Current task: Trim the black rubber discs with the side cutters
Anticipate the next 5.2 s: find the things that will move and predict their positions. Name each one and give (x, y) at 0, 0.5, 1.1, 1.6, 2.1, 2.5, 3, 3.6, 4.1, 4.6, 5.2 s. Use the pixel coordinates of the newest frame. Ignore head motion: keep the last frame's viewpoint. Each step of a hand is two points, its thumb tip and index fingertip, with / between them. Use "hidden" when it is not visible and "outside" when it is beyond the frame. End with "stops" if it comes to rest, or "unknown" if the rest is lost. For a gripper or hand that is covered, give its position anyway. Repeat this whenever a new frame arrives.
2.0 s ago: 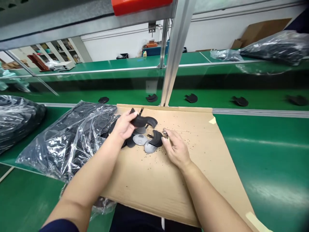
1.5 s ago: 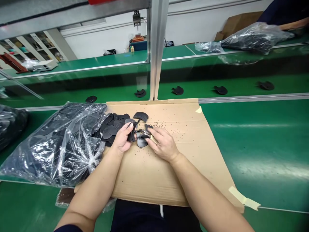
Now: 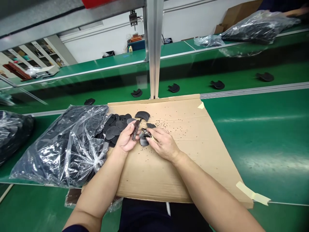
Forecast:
side cutters with cream handles: (148, 134) (145, 137) (146, 141) (164, 126) (137, 129) (154, 120) (152, 124) (154, 122) (152, 125) (147, 129) (147, 132)
curved black rubber stack with pin: (136, 130) (137, 132) (140, 137) (127, 124) (108, 121) (126, 125) (131, 126) (131, 127) (133, 129) stops
flat black rubber disc: (135, 135) (135, 135) (135, 135) (135, 135) (132, 135) (140, 124) (141, 125) hidden hidden hidden hidden
left hand: (136, 123)/(135, 122) (138, 124)/(141, 125) (142, 129)/(144, 127) (124, 117)/(126, 119) (118, 118)/(117, 120) (134, 124)/(135, 121) (140, 127)/(138, 122) (140, 128)/(139, 122) (141, 129)/(140, 125) (137, 126)/(139, 124) (137, 127)/(140, 125)
right hand: (148, 138)/(145, 130) (145, 141)/(143, 134) (148, 145)/(145, 143) (157, 130)/(155, 123) (137, 135)/(135, 129) (145, 122)/(149, 122) (144, 124)/(147, 124) (144, 124)/(148, 123) (141, 128)/(144, 126) (140, 130)/(138, 127) (142, 132)/(138, 131)

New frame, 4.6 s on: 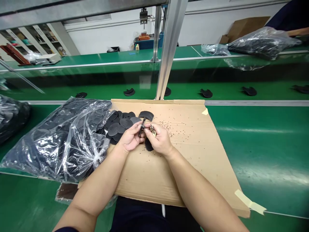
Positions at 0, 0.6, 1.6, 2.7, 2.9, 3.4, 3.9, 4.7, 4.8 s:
side cutters with cream handles: (153, 130) (152, 133) (169, 128) (177, 125) (169, 128) (159, 132) stops
curved black rubber stack with pin: (142, 128) (141, 127) (107, 87) (106, 94) stops
curved black rubber stack with pin: (129, 92) (129, 92) (129, 92) (145, 118) (144, 130) (142, 129) (141, 129) (141, 122) (141, 126)
left hand: (142, 125)/(143, 123) (143, 126)/(145, 124) (110, 90)/(108, 85) (139, 117)/(142, 112) (143, 124)/(145, 119) (146, 124)/(144, 119) (147, 125)/(144, 120) (141, 121)/(138, 120) (143, 120)/(141, 120)
right hand: (146, 130)/(144, 127) (147, 131)/(143, 130) (163, 126)/(163, 122) (170, 125)/(172, 117) (163, 128)/(163, 119) (157, 135)/(154, 126) stops

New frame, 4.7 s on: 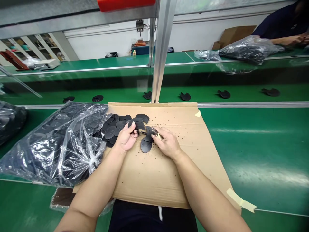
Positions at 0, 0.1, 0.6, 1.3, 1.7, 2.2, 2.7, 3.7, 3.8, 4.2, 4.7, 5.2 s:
side cutters with cream handles: (156, 133) (154, 134) (147, 138) (147, 139) (153, 136) (147, 143) (152, 148) (164, 133) (163, 133) (163, 134) (165, 133) (161, 135)
curved black rubber stack with pin: (136, 124) (137, 128) (138, 131) (140, 135) (136, 129) (133, 122) (131, 123) (148, 133) stops
curved black rubber stack with pin: (149, 132) (149, 132) (149, 132) (149, 132) (149, 132) (156, 134) (164, 136) hidden hidden hidden hidden hidden
flat black rubber disc: (146, 146) (146, 146) (146, 146) (146, 146) (146, 146) (146, 146) (151, 156) (153, 134) (153, 135) hidden hidden hidden
left hand: (137, 123)/(134, 123) (138, 123)/(136, 122) (142, 125)/(142, 125) (144, 127)/(144, 127) (136, 123)/(139, 122) (133, 123)/(131, 118) (134, 121)/(130, 122) (152, 135)/(151, 128) (153, 135)/(152, 128) (153, 135)/(150, 129) stops
right hand: (154, 135)/(151, 128) (152, 136)/(149, 129) (147, 142)/(143, 134) (150, 143)/(146, 136) (150, 141)/(146, 135) (149, 146)/(143, 141) (151, 153)/(148, 145) (156, 133)/(156, 128) (154, 134)/(155, 129) (154, 134)/(154, 130) (155, 133)/(156, 129) (152, 135)/(157, 138)

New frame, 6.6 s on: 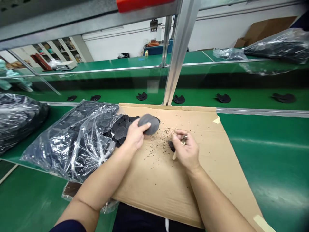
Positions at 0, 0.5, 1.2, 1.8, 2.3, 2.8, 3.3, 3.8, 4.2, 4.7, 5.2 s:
side cutters with cream handles: (181, 144) (194, 136) (191, 136) (172, 136) (161, 140) (161, 141) (161, 141) (161, 140) (166, 139) (161, 143) (154, 146)
curved black rubber stack with pin: (149, 124) (124, 95) (117, 98) stops
curved black rubber stack with pin: (141, 97) (141, 97) (143, 106) (144, 134) (144, 135) (144, 133) (143, 132) (143, 132) (142, 131) (145, 132) (144, 137)
left hand: (150, 122)/(146, 115) (136, 94)/(130, 92) (139, 102)/(138, 100) (147, 132)/(145, 128) (146, 132)/(145, 130) (146, 131)/(144, 129) (146, 129)/(144, 128) (146, 130)/(144, 129) (146, 131)/(142, 125) (145, 128)/(144, 124) (148, 128)/(149, 129)
right hand: (172, 136)/(174, 132) (184, 129)/(189, 127) (186, 130)/(188, 123) (167, 140)/(163, 129) (159, 144)/(160, 133) (161, 143)/(158, 135) (160, 144)/(158, 134) (161, 142)/(159, 133) (160, 142)/(159, 134) (157, 146)/(155, 136) (154, 150)/(151, 139)

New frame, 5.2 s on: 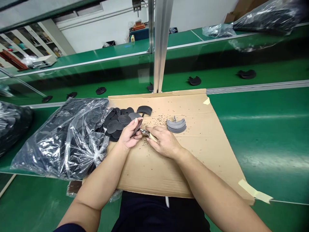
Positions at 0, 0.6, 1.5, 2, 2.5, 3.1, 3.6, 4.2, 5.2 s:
side cutters with cream handles: (148, 135) (149, 136) (127, 116) (139, 119) (157, 124) (168, 124) (160, 127) (159, 127) (155, 132)
curved black rubber stack with pin: (137, 128) (139, 130) hidden hidden (143, 124) (144, 121) (141, 124) (143, 127) (144, 129)
right hand: (148, 138)/(145, 129) (153, 140)/(147, 134) (131, 119)/(129, 117) unknown

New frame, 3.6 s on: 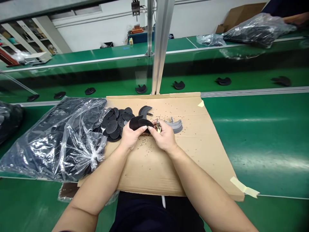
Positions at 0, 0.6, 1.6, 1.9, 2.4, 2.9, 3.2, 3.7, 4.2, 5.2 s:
side cutters with cream handles: (158, 127) (158, 127) (154, 132) (153, 131) (160, 130) (165, 128) (163, 127) (159, 126) (150, 128) (153, 128)
curved black rubber stack with pin: (141, 123) (143, 126) (144, 128) (142, 126) (114, 85) (109, 88) stops
curved black rubber stack with pin: (141, 89) (141, 89) (141, 89) (141, 89) (141, 89) (139, 88) (137, 84) (133, 121) stops
left hand: (147, 126)/(141, 120) (146, 127)/(145, 121) (144, 125)/(147, 122) (144, 125)/(143, 120) (117, 89)/(113, 82) (138, 90)/(133, 85) (137, 86)/(133, 82) (133, 114)/(131, 112) (135, 115)/(134, 115) (137, 119)/(131, 113)
right hand: (150, 126)/(151, 125) (149, 127)/(153, 130) (148, 131)/(144, 129) (149, 129)/(146, 128) (153, 125)/(156, 121) (156, 123)/(163, 120) (154, 121)/(162, 120) (152, 126)/(158, 110) (148, 132)/(145, 122) (151, 130)/(147, 122)

